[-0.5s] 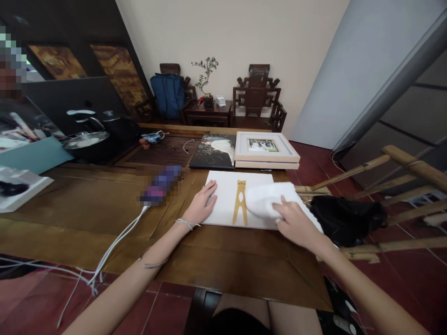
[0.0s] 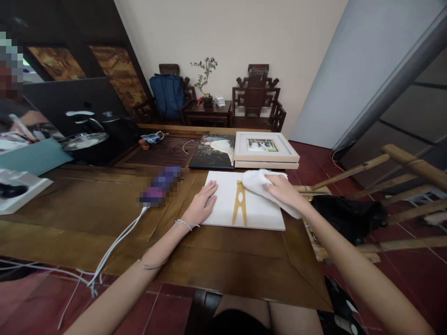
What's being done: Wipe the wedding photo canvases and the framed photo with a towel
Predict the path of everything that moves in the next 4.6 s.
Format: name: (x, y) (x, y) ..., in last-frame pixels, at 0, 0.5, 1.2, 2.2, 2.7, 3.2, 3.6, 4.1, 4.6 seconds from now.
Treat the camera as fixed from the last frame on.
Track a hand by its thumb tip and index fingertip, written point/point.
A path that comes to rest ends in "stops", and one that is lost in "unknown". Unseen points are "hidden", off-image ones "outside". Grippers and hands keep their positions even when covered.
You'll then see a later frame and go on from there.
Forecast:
white towel: (264, 183) (250, 216) (239, 198) (238, 216) (224, 170) (270, 182) (273, 206) (271, 194) (271, 193)
left hand: (218, 197)/(221, 186) (216, 196)/(221, 185) (214, 195)/(220, 184) (205, 186)/(211, 179) (213, 197)/(216, 185) stops
right hand: (267, 186)/(262, 190) (248, 242)/(235, 242) (227, 216)/(222, 213) (224, 242)/(222, 242) (213, 173)/(212, 174) (274, 184)/(268, 186) (286, 218)/(277, 218) (280, 208)/(273, 211) (275, 193)/(270, 196)

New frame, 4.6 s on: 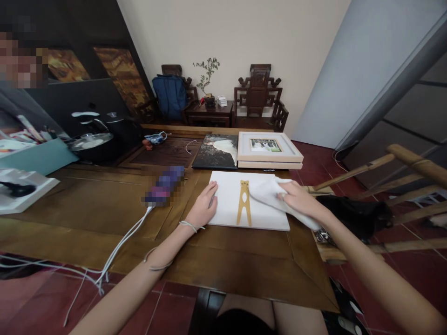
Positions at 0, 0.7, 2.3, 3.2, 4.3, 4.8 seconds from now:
white towel: (275, 194) (257, 218) (246, 214) (271, 175) (284, 220) (262, 183)
right hand: (280, 194)/(274, 197) (261, 249)/(239, 246) (238, 242)/(228, 239) (272, 177)/(263, 180) (283, 252)/(267, 249) (253, 204)/(242, 195)

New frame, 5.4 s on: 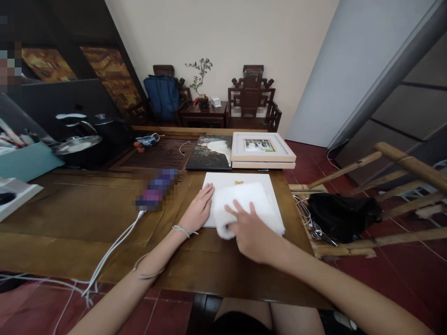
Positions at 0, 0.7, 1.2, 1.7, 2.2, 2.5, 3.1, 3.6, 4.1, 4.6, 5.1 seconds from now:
white towel: (246, 207) (244, 229) (241, 181) (237, 208) (221, 173) (255, 175) (274, 205) (271, 191) (266, 189) (275, 223) (249, 181)
left hand: (212, 199)/(218, 188) (213, 200)/(217, 187) (214, 196)/(216, 186) (199, 187)/(207, 177) (216, 201)/(218, 188) stops
right hand: (240, 234)/(227, 231) (230, 266)/(224, 257) (230, 198)/(223, 190) (237, 233)/(229, 235) (210, 177)/(211, 181) (255, 172)/(248, 176) (287, 224)/(275, 226) (276, 207)/(264, 208) (273, 202)/(263, 204) (275, 258)/(256, 253) (243, 199)/(232, 193)

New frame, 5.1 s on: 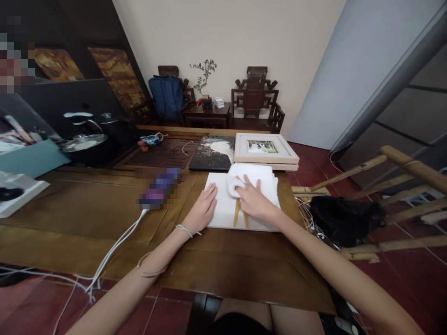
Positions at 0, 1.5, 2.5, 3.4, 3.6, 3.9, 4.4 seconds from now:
white towel: (252, 182) (244, 183) (235, 182) (228, 173) (254, 174) (274, 198) (268, 184)
left hand: (217, 200)/(220, 187) (216, 200)/(220, 187) (206, 189)/(209, 177) (220, 203)/(220, 189) stops
right hand: (246, 200)/(235, 194) (234, 204)/(226, 197) (223, 205)/(218, 199) (220, 175)/(217, 177) (252, 172)/(245, 175) (277, 215)/(268, 217) (272, 194)/(266, 199)

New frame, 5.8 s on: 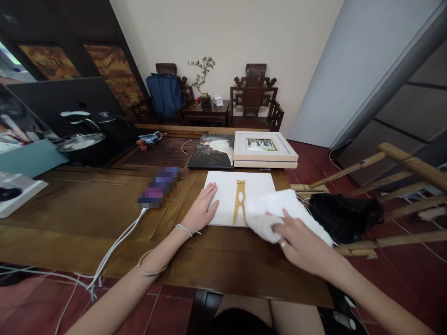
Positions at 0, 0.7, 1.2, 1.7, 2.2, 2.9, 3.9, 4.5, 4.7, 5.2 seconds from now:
white towel: (281, 214) (272, 184) (269, 192) (251, 212) (244, 179) (245, 188) (236, 174) (266, 176) (273, 193) (268, 182)
right hand: (286, 239)/(270, 239) (270, 201)/(260, 201) (270, 204)/(260, 204) (237, 246)/(229, 240) (235, 195)/(226, 188) (238, 209)/(228, 204) (227, 180)/(220, 178) (267, 172)/(262, 178) (279, 205)/(271, 209) (271, 188)/(266, 194)

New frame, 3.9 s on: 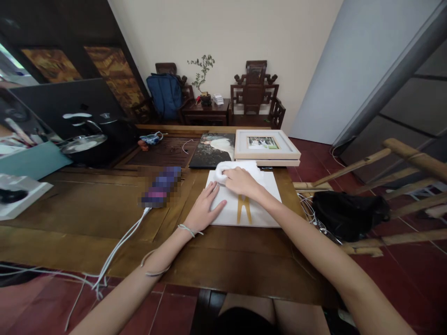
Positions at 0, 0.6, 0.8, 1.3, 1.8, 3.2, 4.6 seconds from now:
white towel: (237, 173) (268, 174) (276, 191) (270, 181) (283, 212) (257, 178) (252, 211)
right hand: (229, 179)/(222, 178) (269, 171)/(264, 177) (282, 204)/(274, 208) (274, 187)/(269, 193) (286, 239)/(274, 240) (249, 196)/(240, 188) (242, 240)/(231, 235)

